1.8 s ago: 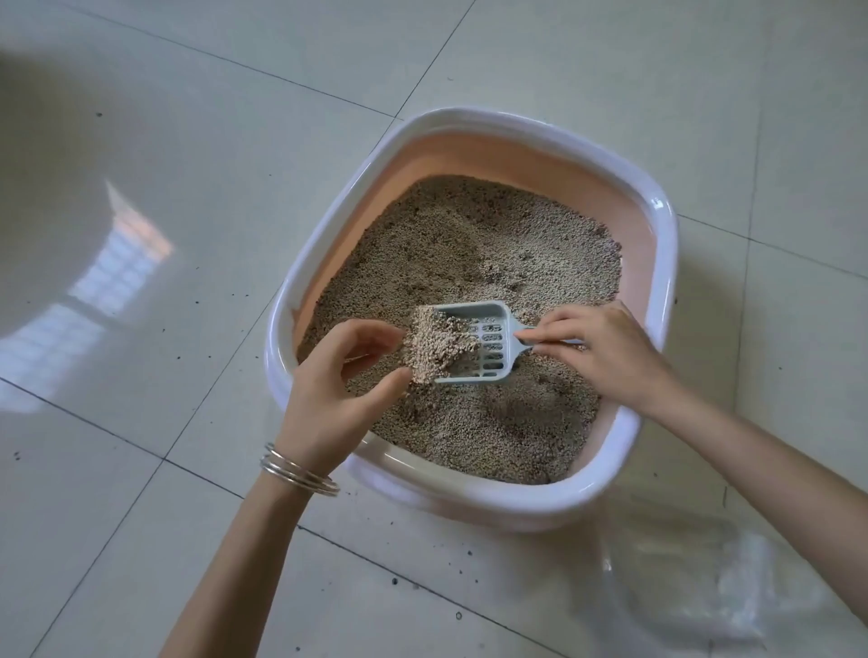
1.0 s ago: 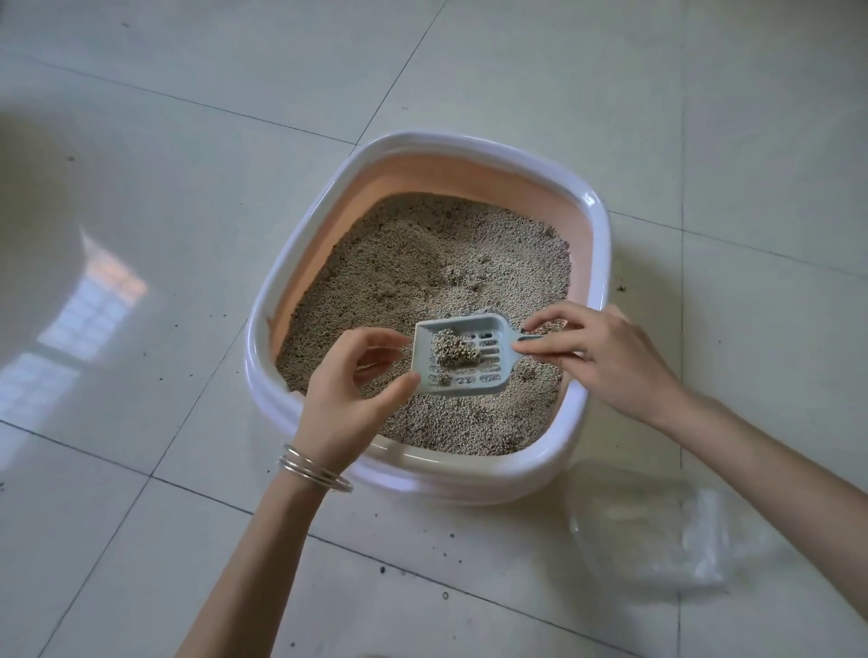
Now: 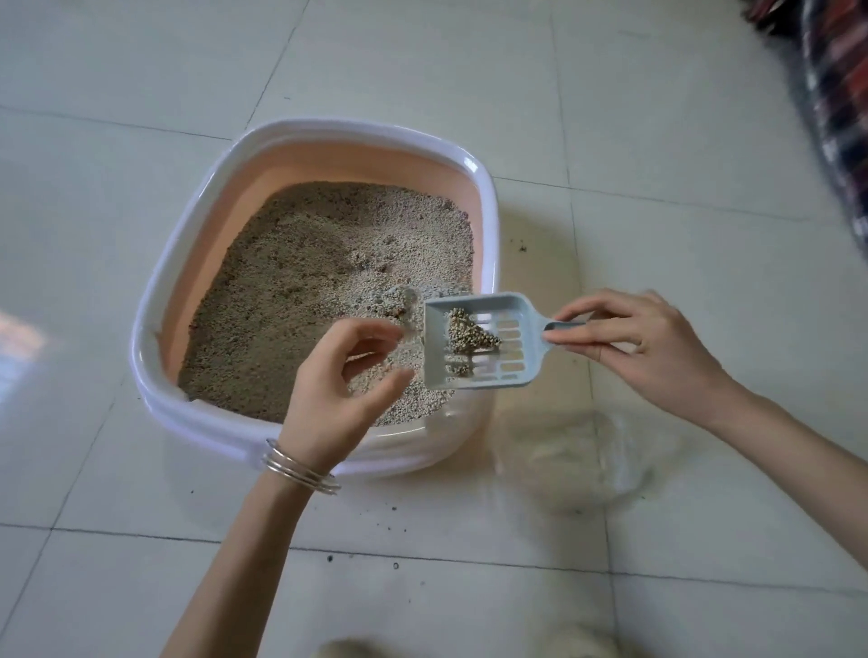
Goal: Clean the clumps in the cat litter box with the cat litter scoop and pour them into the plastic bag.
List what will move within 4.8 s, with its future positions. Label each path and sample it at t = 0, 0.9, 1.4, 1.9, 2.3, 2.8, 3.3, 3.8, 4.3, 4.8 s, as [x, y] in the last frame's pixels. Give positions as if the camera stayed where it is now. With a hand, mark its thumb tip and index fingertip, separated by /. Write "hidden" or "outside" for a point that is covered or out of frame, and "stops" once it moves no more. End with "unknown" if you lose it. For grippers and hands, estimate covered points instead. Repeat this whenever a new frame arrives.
light blue slotted litter scoop: [502, 339] [613, 443] [618, 423] [616, 425] [636, 355] [452, 300] [431, 308] [378, 305] [358, 316] [384, 287]
small rounded litter clump: [469, 334] [579, 442] [543, 450] stops
large lumpy bunch of litter clumps: hidden [388, 318] [388, 318] [388, 318] [388, 318] [388, 318] [388, 318] [345, 316] [323, 328] [352, 290]
left hand: [415, 368]/[404, 333] [560, 473]/[552, 442] [536, 481]/[541, 454] [549, 471]/[552, 444] [579, 439]/[585, 409] [369, 357]/[360, 326] [331, 332]/[321, 305] [315, 341]/[306, 313] [271, 337]/[262, 313] [297, 339]/[286, 312]
right hand: [567, 336]/[545, 331] [667, 447]/[645, 450] [702, 423]/[658, 428] [691, 415]/[658, 426] [709, 362]/[695, 360] [495, 289]/[490, 290] [450, 290]/[445, 289] [395, 296]/[392, 288] [387, 309]/[383, 305] [431, 290]/[426, 285]

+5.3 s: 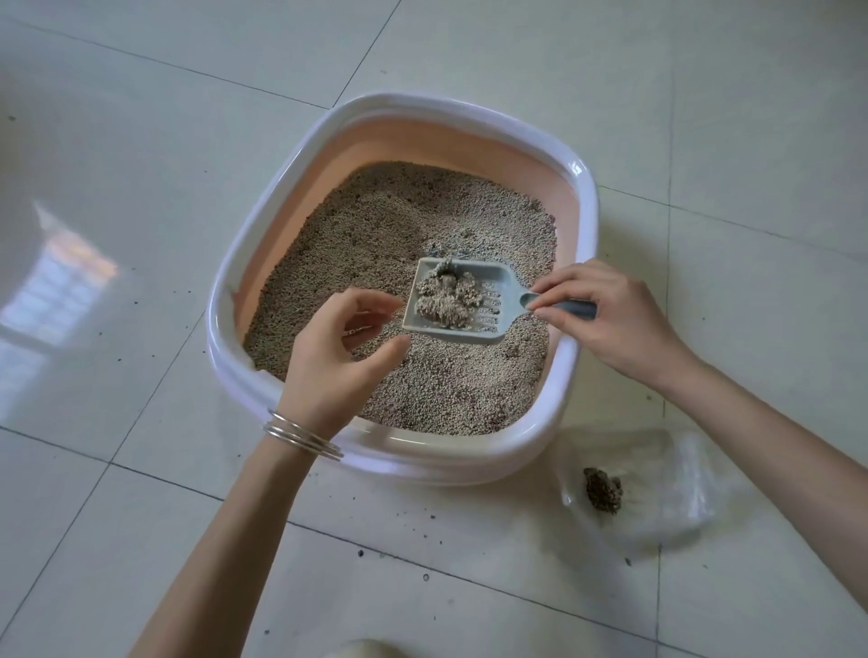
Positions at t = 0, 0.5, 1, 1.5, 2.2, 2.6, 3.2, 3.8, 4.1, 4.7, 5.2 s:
light blue slotted litter scoop: [484, 300] [496, 310] [606, 362] [705, 495] [733, 478] [720, 479] [732, 478] [733, 477] [726, 479] [769, 428] [588, 276]
large lumpy bunch of litter clumps: [449, 297] [456, 305] [555, 351] [648, 472] [681, 459] [666, 464] [639, 469] stops
left hand: [412, 338]/[406, 303] [424, 343]/[416, 311] [510, 377]/[505, 344] [678, 490]/[684, 456] [646, 512]/[636, 478] [627, 504]/[625, 473] [614, 494]/[626, 469] [618, 495]/[632, 472] [620, 494]/[637, 473] [682, 500]/[679, 462] [503, 362]/[498, 330]
right hand: [536, 312]/[530, 307] [546, 324]/[539, 319] [677, 382]/[666, 378] [779, 526]/[760, 522] [800, 500]/[787, 503] [807, 500]/[782, 506] [855, 506]/[810, 511] [860, 495]/[825, 518] [854, 513]/[828, 538] outside/[848, 453] [652, 283]/[642, 280]

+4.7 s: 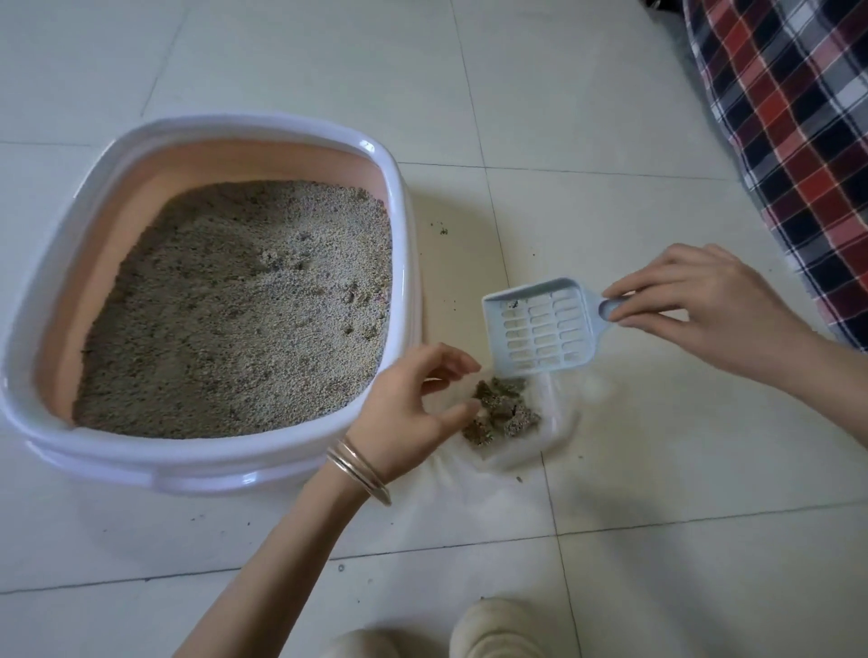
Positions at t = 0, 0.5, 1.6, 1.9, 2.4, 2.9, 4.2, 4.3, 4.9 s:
light blue slotted litter scoop: [556, 323] [378, 240] [281, 252] [241, 256] [175, 278] [212, 264] [335, 295] [348, 295] [529, 363]
bunch of small crumbly litter clumps: hidden hidden [237, 254] [192, 258] [133, 279] [171, 271] [301, 298] [315, 296] [490, 360]
left hand: [487, 401]/[480, 371] [320, 338]/[305, 311] [187, 304]/[174, 281] [175, 313]/[165, 289] [172, 328]/[162, 305] [168, 341]/[159, 319] [246, 359]/[237, 333] [262, 359]/[254, 332] [456, 374]/[457, 349]
right hand: [618, 323]/[610, 322] [427, 232]/[422, 231] [302, 248]/[301, 243] [260, 253]/[259, 249] [196, 270]/[197, 268] [249, 261]/[245, 257] [385, 296]/[374, 293] [402, 298]/[393, 292] [586, 372]/[579, 374]

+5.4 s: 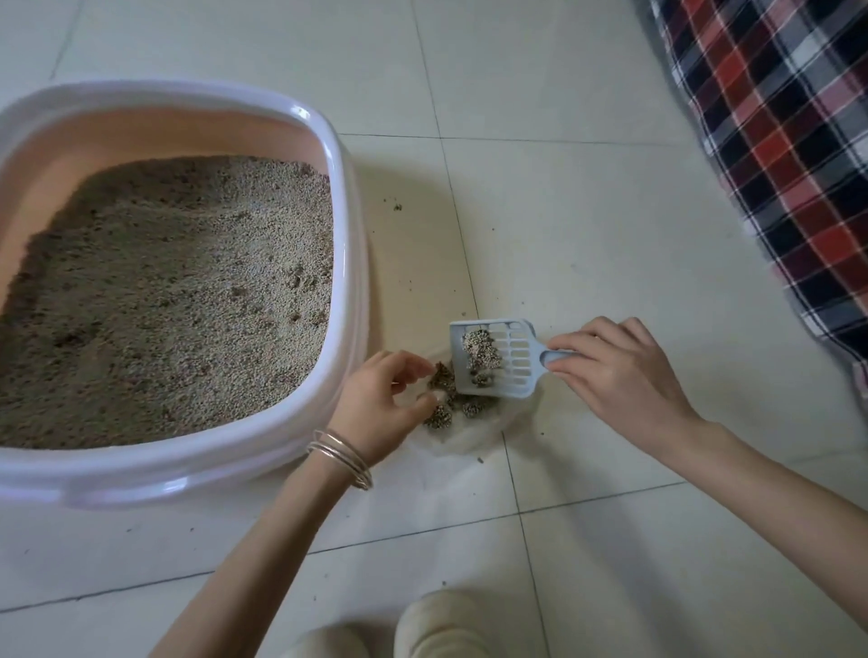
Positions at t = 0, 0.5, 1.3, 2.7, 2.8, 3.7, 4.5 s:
light blue slotted litter scoop: [511, 360] [496, 371] [482, 380] [292, 266] [247, 274] [156, 282] [84, 327]
bunch of small crumbly litter clumps: [480, 354] [461, 380] hidden hidden hidden hidden hidden
left hand: [440, 395]/[439, 374] [425, 414]/[431, 391] [439, 412]/[439, 394] [193, 355]/[177, 321] [153, 367]/[137, 335] outside outside
right hand: [557, 361]/[554, 366] [559, 357]/[547, 368] [550, 371]/[547, 391] [360, 262]/[355, 254] [312, 268]/[308, 261] [191, 267]/[185, 265] [113, 323]/[108, 316]

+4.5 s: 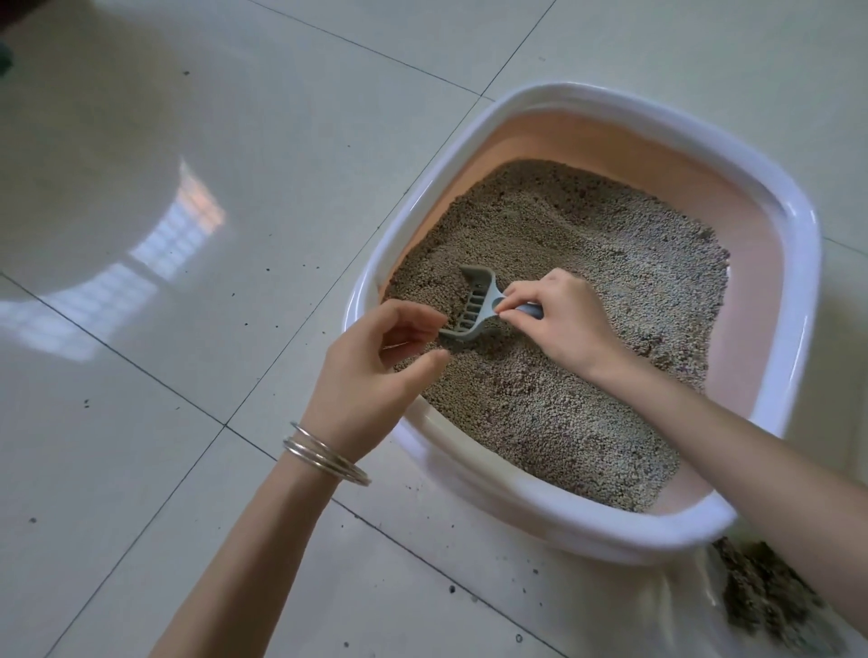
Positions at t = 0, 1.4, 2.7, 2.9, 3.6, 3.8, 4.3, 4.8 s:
light blue slotted litter scoop: [475, 303] [582, 338] outside outside outside outside [647, 394] [524, 349]
left hand: [450, 355]/[450, 323] [508, 379]/[508, 349] [835, 657]/[867, 650] [794, 654]/outside outside [852, 647]/[863, 616] [537, 408]/[538, 370] [433, 359]/[433, 326]
right hand: [499, 312]/[494, 302] [643, 370]/[635, 354] outside outside outside outside [714, 425]/[711, 415] [559, 356]/[554, 345]

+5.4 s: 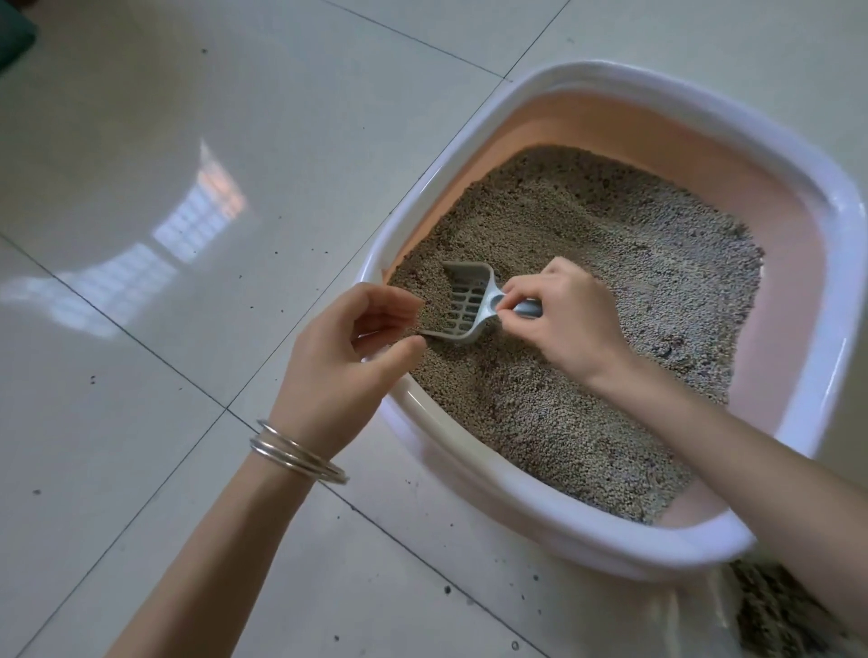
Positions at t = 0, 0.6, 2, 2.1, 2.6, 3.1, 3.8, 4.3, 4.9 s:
light blue slotted litter scoop: [468, 301] [531, 307] outside outside outside outside outside [757, 309] [720, 325]
left hand: [424, 342]/[426, 306] [435, 342]/[441, 307] [735, 491]/[773, 472] [806, 537]/[839, 514] outside [825, 654]/outside [742, 478]/[780, 461] [660, 389]/[673, 361] [632, 374]/[648, 348]
right hand: [496, 308]/[495, 298] [583, 335]/[581, 318] outside outside outside outside outside [837, 287]/[824, 290] [781, 299]/[778, 307]

